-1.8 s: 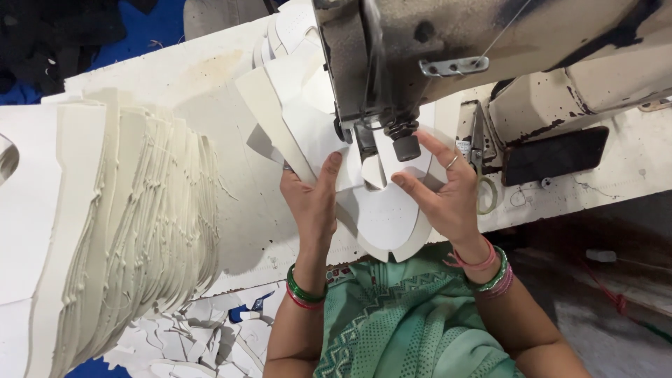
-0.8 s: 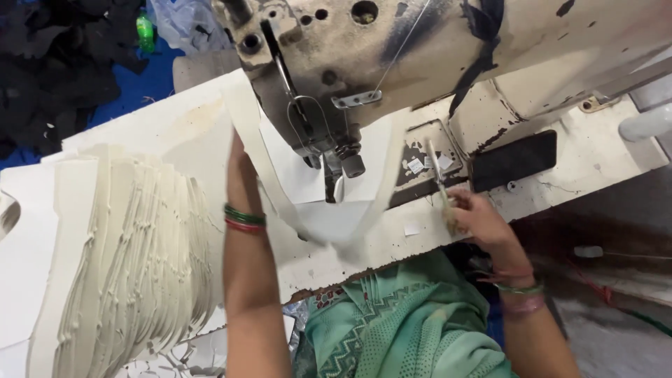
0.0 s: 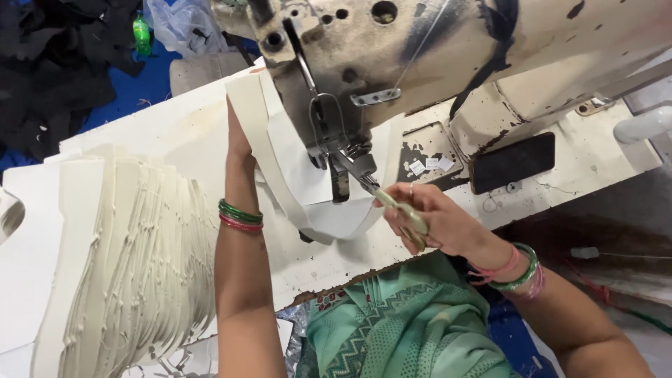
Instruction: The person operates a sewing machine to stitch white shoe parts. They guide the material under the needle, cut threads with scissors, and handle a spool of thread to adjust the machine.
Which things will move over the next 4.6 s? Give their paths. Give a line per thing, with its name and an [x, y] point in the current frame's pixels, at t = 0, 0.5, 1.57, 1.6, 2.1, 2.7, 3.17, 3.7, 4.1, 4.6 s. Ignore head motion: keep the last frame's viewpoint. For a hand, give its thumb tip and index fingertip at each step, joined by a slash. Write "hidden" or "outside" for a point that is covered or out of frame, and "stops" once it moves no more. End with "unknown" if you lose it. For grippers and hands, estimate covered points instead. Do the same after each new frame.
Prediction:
scissors with pale green handles: [380, 195] [445, 181] [436, 185] stops
white shoe upper: [320, 173] [320, 173] [325, 179] [326, 179] [326, 172] [325, 166] [325, 165] [368, 175] [362, 177] [351, 188]
white shoe upper: hidden [254, 81] [256, 111] stops
left hand: [268, 93]/[270, 82] [252, 189]/[225, 175] [326, 192]/[310, 172] [326, 192]/[310, 172] [320, 182]/[305, 163] [313, 166]/[301, 149] [309, 160]/[297, 141] [312, 147]/[319, 142] [239, 127]/[239, 117] [348, 202]/[308, 177]
right hand: [389, 212]/[378, 210] [447, 210]/[456, 189] [371, 193]/[370, 170] [371, 193]/[370, 170] [366, 186]/[367, 161] [366, 175]/[362, 149] [369, 173]/[363, 147] [352, 221]/[360, 183] [373, 248]/[359, 230] [361, 183]/[336, 166]

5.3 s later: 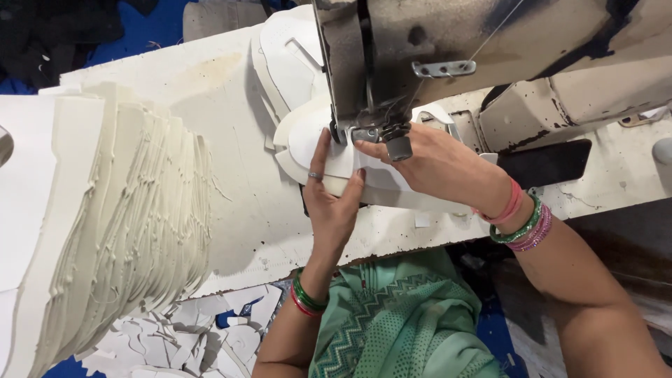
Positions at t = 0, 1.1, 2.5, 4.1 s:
white shoe upper: [373, 166] [357, 189] [343, 167] [312, 162]
left hand: [357, 173]/[324, 129] [338, 156]/[344, 117] [339, 182]/[327, 127] outside
right hand: [396, 160]/[360, 140] [361, 176]/[353, 140] [360, 179]/[372, 139] [380, 223]/[378, 214]

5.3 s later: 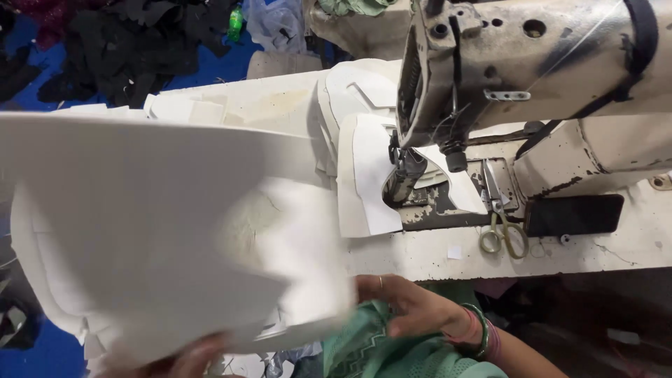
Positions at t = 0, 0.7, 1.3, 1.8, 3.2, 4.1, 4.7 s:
scissors with pale green handles: [498, 213] [498, 213] [498, 213] [498, 213] [509, 204] [509, 232] [464, 213]
white shoe upper: hidden [557, 255] [414, 213] [404, 198] [422, 175] stops
right hand: [382, 334]/[344, 293] [523, 292]/[532, 274] [448, 241]/[503, 208] [440, 212]/[449, 195] [501, 220]/[508, 206] [512, 267]/[490, 247] [465, 226]/[456, 232]

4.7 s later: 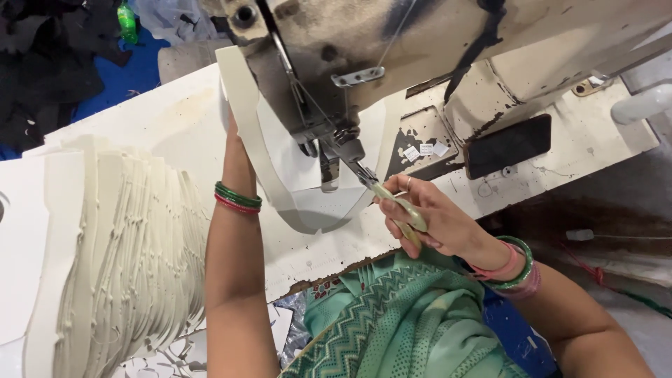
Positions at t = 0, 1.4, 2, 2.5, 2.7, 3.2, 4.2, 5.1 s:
scissors with pale green handles: [378, 189] [451, 179] stops
white shoe upper: [313, 163] [325, 189] [328, 191] [329, 185] [328, 181] [325, 169] [318, 160] [331, 182]
left hand: [238, 69]/[253, 61] [317, 207]/[298, 181] [322, 206]/[305, 182] [325, 202]/[303, 179] [321, 197]/[300, 175] [318, 185]/[296, 163] [302, 158]/[284, 139] [229, 119]/[218, 99]
right hand: [384, 201]/[383, 206] [373, 195]/[367, 172] [375, 206]/[369, 186] [366, 210]/[367, 181] [362, 205]/[364, 177] [360, 189]/[359, 162] [353, 163]/[349, 136] [365, 237]/[351, 216]

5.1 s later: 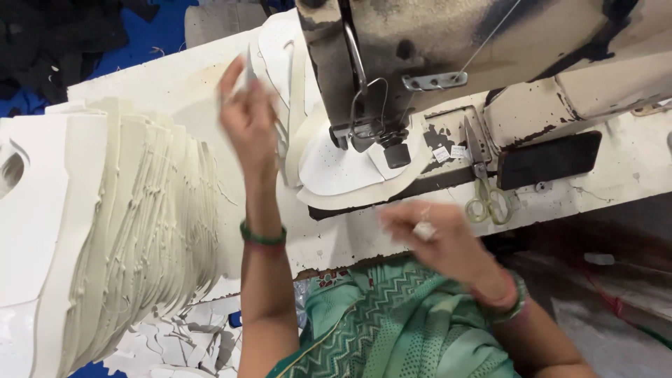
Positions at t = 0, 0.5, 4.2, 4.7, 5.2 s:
white shoe upper: [362, 166] [368, 160] [286, 107] stops
left hand: [265, 90]/[256, 68] [377, 183]/[332, 148] [339, 219]/[329, 198] [348, 249]/[345, 239] [350, 250]/[347, 241]
right hand: [390, 226]/[379, 203] [379, 154]/[378, 131] [589, 140]/[593, 115] [374, 131]/[369, 141] [366, 123]/[366, 140]

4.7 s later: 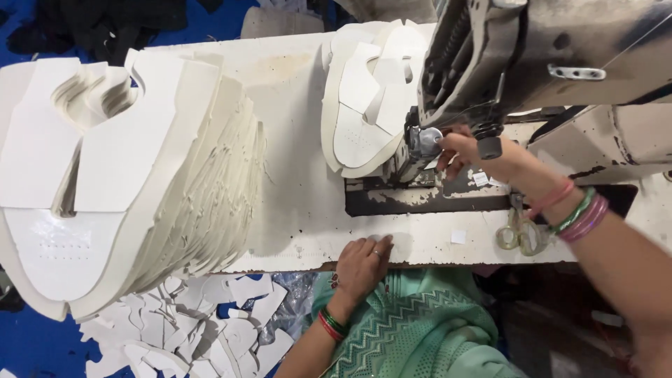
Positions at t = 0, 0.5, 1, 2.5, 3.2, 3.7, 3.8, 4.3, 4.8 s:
small metal bobbin cover: [428, 141] [428, 137] [431, 129] [420, 146] [420, 149] [417, 148] [415, 149] [420, 154] [427, 175]
right hand: [442, 139]/[431, 148] [433, 130]/[427, 147] [444, 128]/[442, 139] [435, 138]/[435, 157] [424, 149]/[420, 162] [433, 156]/[408, 145] [418, 149]/[408, 153] [441, 150]/[427, 147] [431, 176]/[451, 174]

